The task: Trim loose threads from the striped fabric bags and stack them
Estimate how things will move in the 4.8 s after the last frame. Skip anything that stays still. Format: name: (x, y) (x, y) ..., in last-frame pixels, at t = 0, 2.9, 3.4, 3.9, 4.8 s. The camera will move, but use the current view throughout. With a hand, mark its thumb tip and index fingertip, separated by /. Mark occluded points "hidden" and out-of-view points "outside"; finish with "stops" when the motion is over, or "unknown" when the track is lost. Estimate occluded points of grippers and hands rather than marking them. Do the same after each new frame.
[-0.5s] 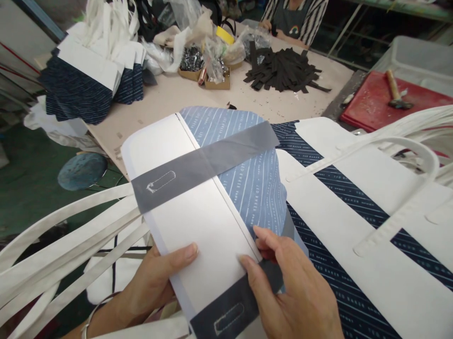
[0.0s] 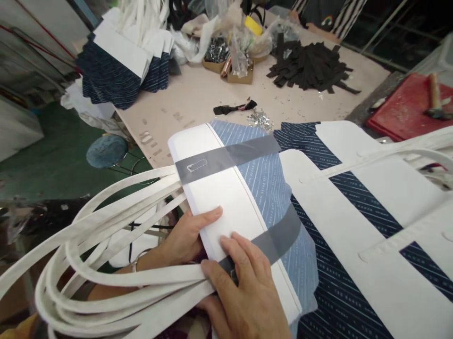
stack of striped bag panels: (237, 212) hidden outside stops
navy striped bag panel with white handle: (361, 264) hidden (255, 151) (196, 121) (213, 156)

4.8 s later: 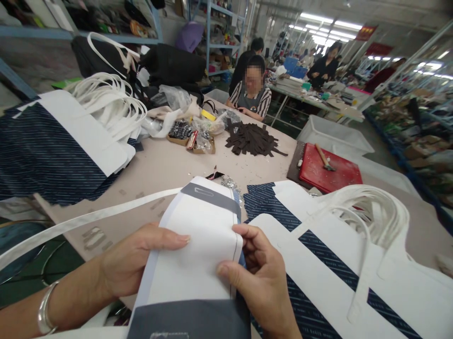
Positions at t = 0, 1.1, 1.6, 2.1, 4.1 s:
navy striped bag panel with white handle: (202, 264) hidden hidden (233, 298) (247, 331)
navy striped bag panel with white handle: (322, 287) (322, 287) (295, 299) (308, 316) (297, 337)
right hand: (217, 268)/(231, 234) (282, 271)/(275, 245) (351, 288)/(367, 284) (369, 301)/(372, 315) outside

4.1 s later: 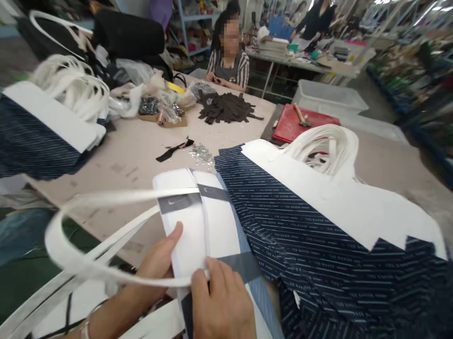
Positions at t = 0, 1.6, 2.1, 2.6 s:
navy striped bag panel with white handle: (315, 212) (290, 205) (296, 202) (291, 221)
right hand: (213, 273)/(200, 276) (336, 186)/(349, 186) (340, 176)/(349, 181) (295, 186)/(299, 195)

